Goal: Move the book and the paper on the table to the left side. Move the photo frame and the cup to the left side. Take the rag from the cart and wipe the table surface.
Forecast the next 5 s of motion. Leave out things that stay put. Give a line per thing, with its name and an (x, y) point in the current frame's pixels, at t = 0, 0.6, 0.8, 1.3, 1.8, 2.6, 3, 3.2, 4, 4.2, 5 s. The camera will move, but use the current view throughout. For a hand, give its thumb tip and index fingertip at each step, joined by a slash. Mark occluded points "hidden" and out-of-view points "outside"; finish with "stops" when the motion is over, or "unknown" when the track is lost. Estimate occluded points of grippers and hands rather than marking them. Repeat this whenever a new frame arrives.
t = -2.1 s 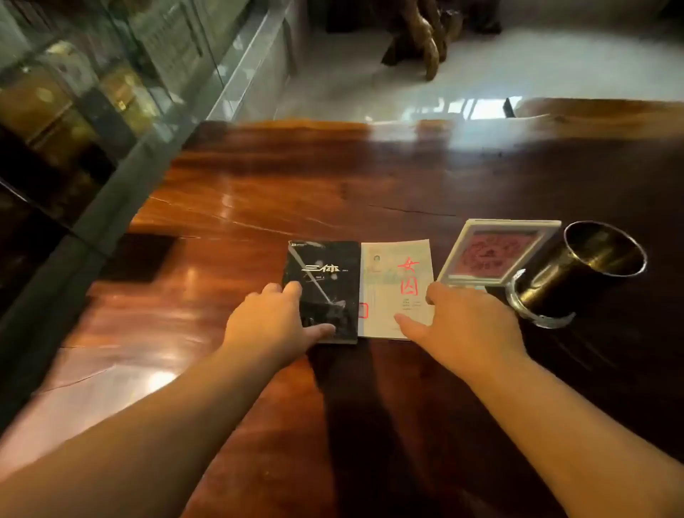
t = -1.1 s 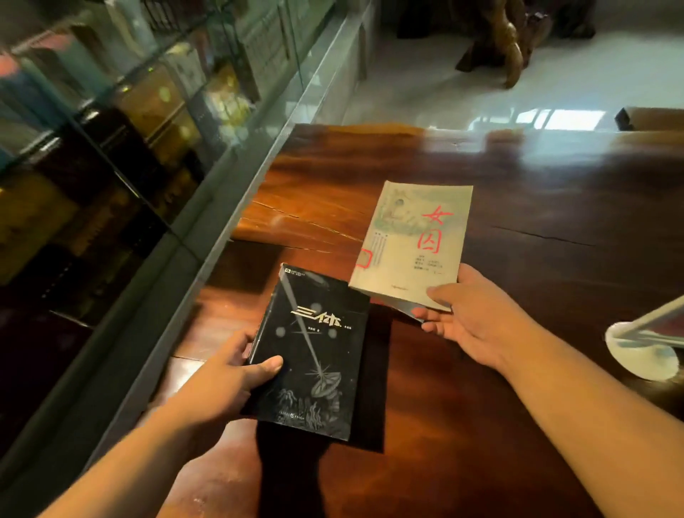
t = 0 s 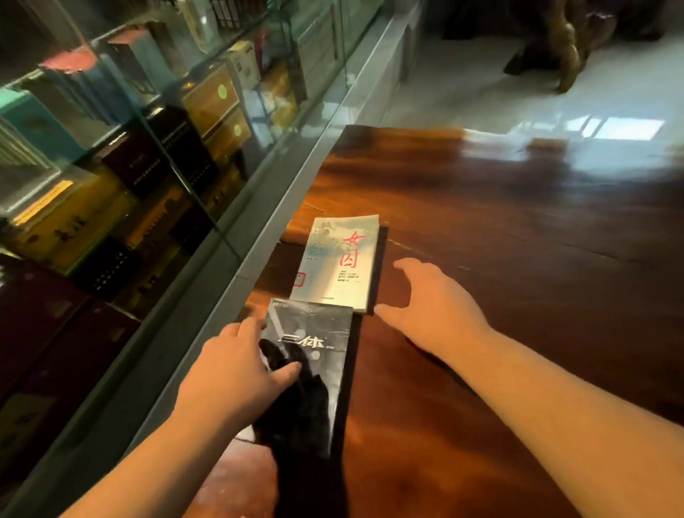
white photo frame with pink card: outside outside outside outside (499, 251) (426, 262) (414, 273) stops
shiny metal cup: outside outside outside outside (610, 268) (516, 278) (515, 291) stops
left hand: (308, 364)/(268, 324) outside outside outside (510, 215)/(522, 218) (426, 253)/(431, 220) outside unknown
right hand: (373, 307)/(397, 258) outside outside outside (650, 272)/(651, 266) (539, 277)/(541, 274) outside unknown

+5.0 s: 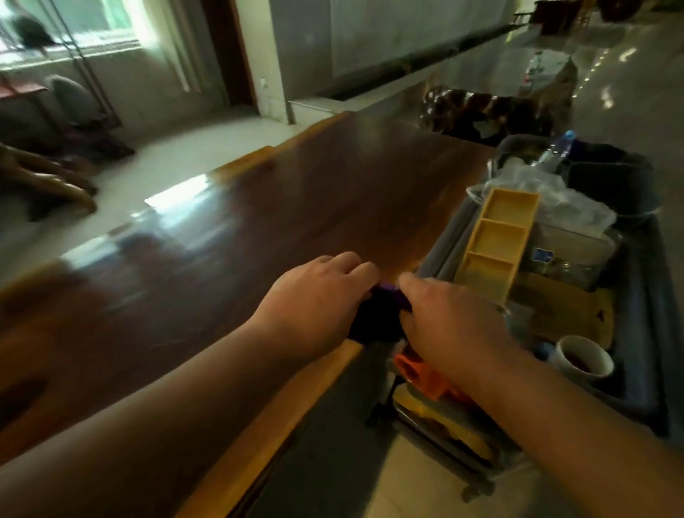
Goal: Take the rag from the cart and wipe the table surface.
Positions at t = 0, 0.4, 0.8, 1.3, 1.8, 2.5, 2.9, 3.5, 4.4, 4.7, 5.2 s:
purple rag: (381, 313) (153, 366) outside outside outside outside outside outside (21, 482) (149, 349) (147, 356)
left hand: (363, 319)/(377, 283) (12, 418)/outside outside outside outside outside outside outside outside (119, 421)/(85, 401) (142, 416)/(106, 403)
right hand: (395, 311)/(396, 295) (121, 355)/(110, 343) outside outside outside outside outside outside (24, 478)/(6, 464) (145, 345)/(136, 338) (139, 364)/(135, 354)

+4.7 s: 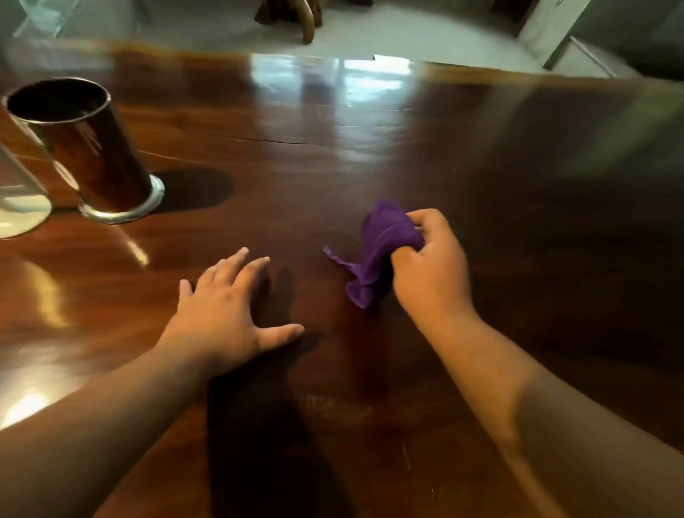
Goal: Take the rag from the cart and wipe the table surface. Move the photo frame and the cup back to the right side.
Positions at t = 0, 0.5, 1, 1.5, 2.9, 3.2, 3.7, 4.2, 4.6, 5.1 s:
white photo frame with pink card: (9, 182) (9, 182) (9, 182) (9, 182) (9, 182) (9, 182) (11, 174) (159, 149) (335, 163) (352, 169)
shiny metal cup: (89, 150) (89, 150) (89, 150) (89, 150) (89, 150) (89, 150) (98, 155) (266, 148) (420, 179) (423, 189)
purple rag: (381, 251) (339, 246) (383, 248) (379, 263) (103, 427) (140, 408) stops
left hand: (304, 326)/(268, 254) (315, 327)/(278, 268) (316, 325)/(278, 267) (315, 325)/(279, 264) (5, 487)/(19, 426) outside outside (105, 50)/(100, 44) (353, 102)/(345, 90) (361, 117)/(354, 108)
right hand: (402, 251)/(397, 231) (338, 250)/(337, 233) (390, 252)/(382, 229) (394, 275)/(375, 246) (56, 482)/(39, 432) outside (51, 139)/(58, 127) (252, 114)/(256, 118) (441, 152)/(442, 154) (450, 172)/(453, 169)

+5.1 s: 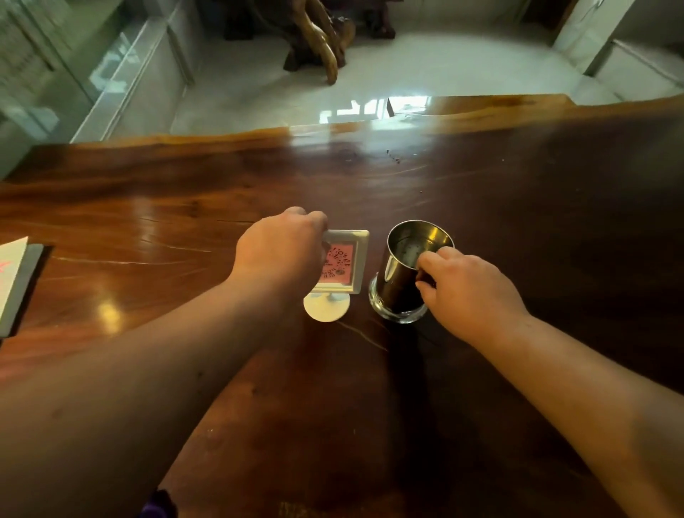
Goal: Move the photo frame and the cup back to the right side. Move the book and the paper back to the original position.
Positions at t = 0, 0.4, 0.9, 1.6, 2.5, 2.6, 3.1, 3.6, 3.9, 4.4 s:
black book: outside outside outside outside outside outside (147, 313) (141, 325) (79, 339) (79, 339)
pale book with red title: (11, 286) (11, 286) (11, 286) (8, 289) (136, 258) (170, 267) (259, 297) (254, 302) (255, 289) (255, 289)
left hand: (324, 236)/(319, 225) (248, 252)/(223, 191) outside outside outside outside (135, 284)/(120, 277) (122, 315)/(109, 289) (77, 323)/(74, 281) outside
right hand: (417, 279)/(422, 273) (314, 265)/(336, 209) outside outside (118, 280)/(116, 258) (158, 290)/(155, 267) (261, 322)/(258, 302) (238, 339)/(265, 301) (86, 331)/(118, 265) outside/(76, 436)

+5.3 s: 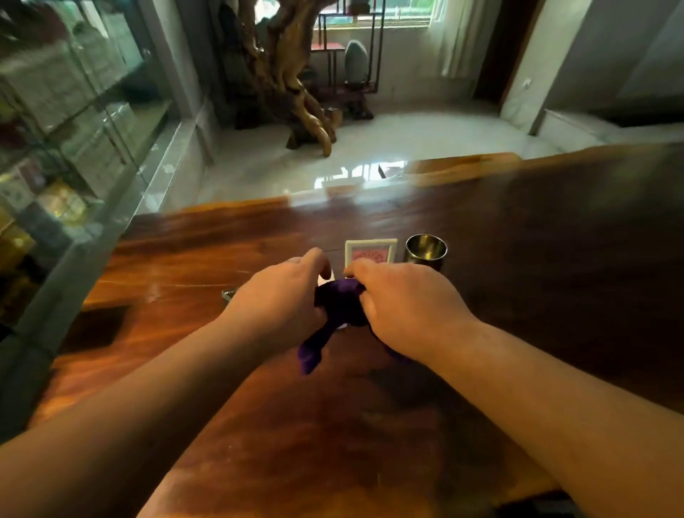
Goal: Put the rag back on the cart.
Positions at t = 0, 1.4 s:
purple rag: (340, 312) outside
left hand: (327, 306)/(325, 273) outside
right hand: (360, 292)/(351, 279) outside

